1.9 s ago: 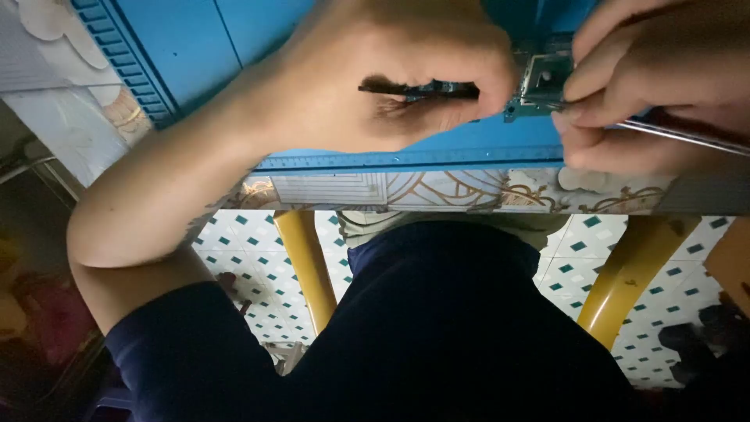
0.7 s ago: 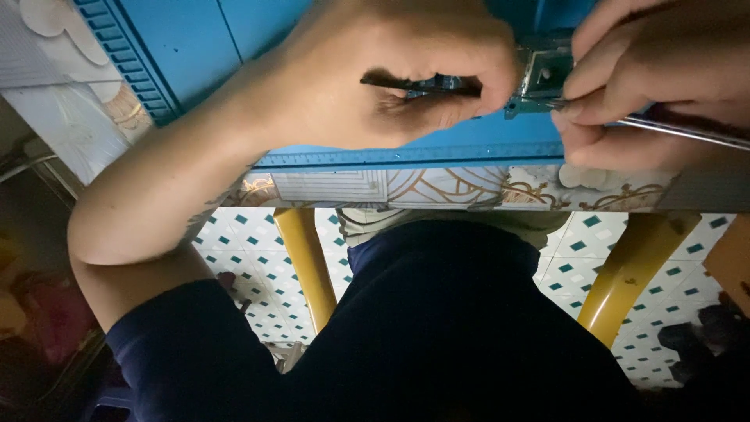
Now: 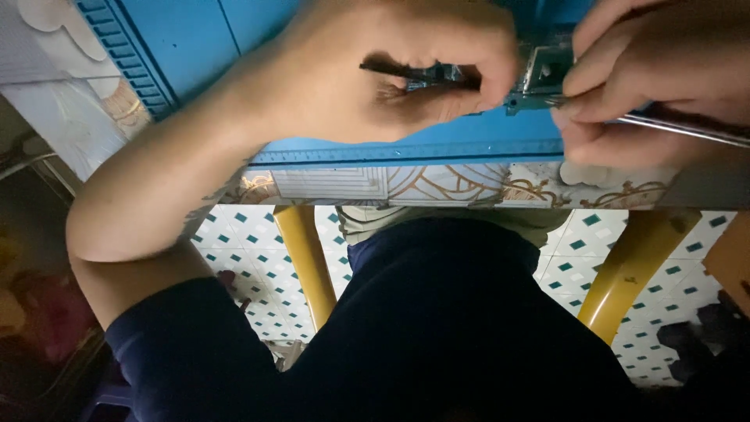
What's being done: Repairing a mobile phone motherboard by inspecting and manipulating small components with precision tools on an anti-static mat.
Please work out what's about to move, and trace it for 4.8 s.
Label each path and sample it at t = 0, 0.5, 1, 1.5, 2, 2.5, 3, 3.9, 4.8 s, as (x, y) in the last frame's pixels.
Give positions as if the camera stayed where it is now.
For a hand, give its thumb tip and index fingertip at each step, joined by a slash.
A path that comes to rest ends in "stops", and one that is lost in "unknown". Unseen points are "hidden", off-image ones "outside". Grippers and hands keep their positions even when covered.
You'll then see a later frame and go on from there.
right hand: (574, 132)/(574, 117) (561, 119)/(570, 103) (570, 116)/(570, 101) (570, 118)/(579, 101) (571, 125)/(585, 105) (570, 127)/(581, 106) (579, 132)/(578, 104) (575, 128)/(586, 107) (574, 119)/(586, 104)

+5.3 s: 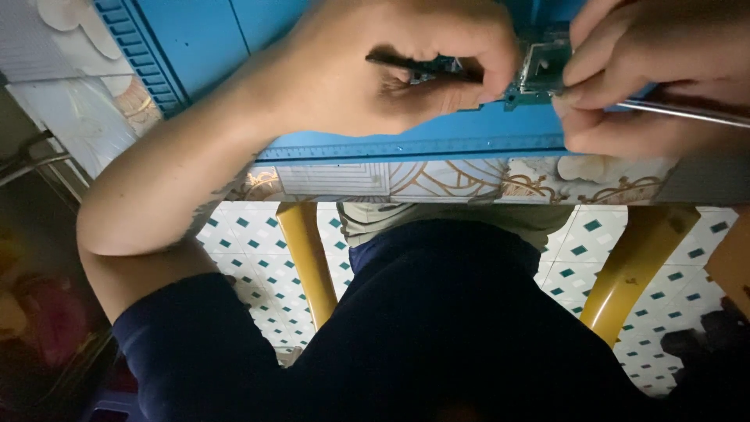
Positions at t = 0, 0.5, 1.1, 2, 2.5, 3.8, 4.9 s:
silver metal precision knife: (655, 108) (654, 112) (654, 112) (656, 112) (658, 113) (688, 109) (681, 97)
left hand: (513, 80)/(490, 98) (509, 85)/(492, 93) (506, 87)/(492, 94) (505, 92)/(492, 92) (505, 91)/(492, 92) (498, 106)/(493, 107) (499, 116)/(489, 116)
right hand: (570, 115)/(578, 99) (571, 124)/(574, 105) (565, 117)/(575, 102) (566, 117)/(579, 100) (569, 122)/(576, 99) (539, 122)/(559, 114) (537, 108)/(566, 111)

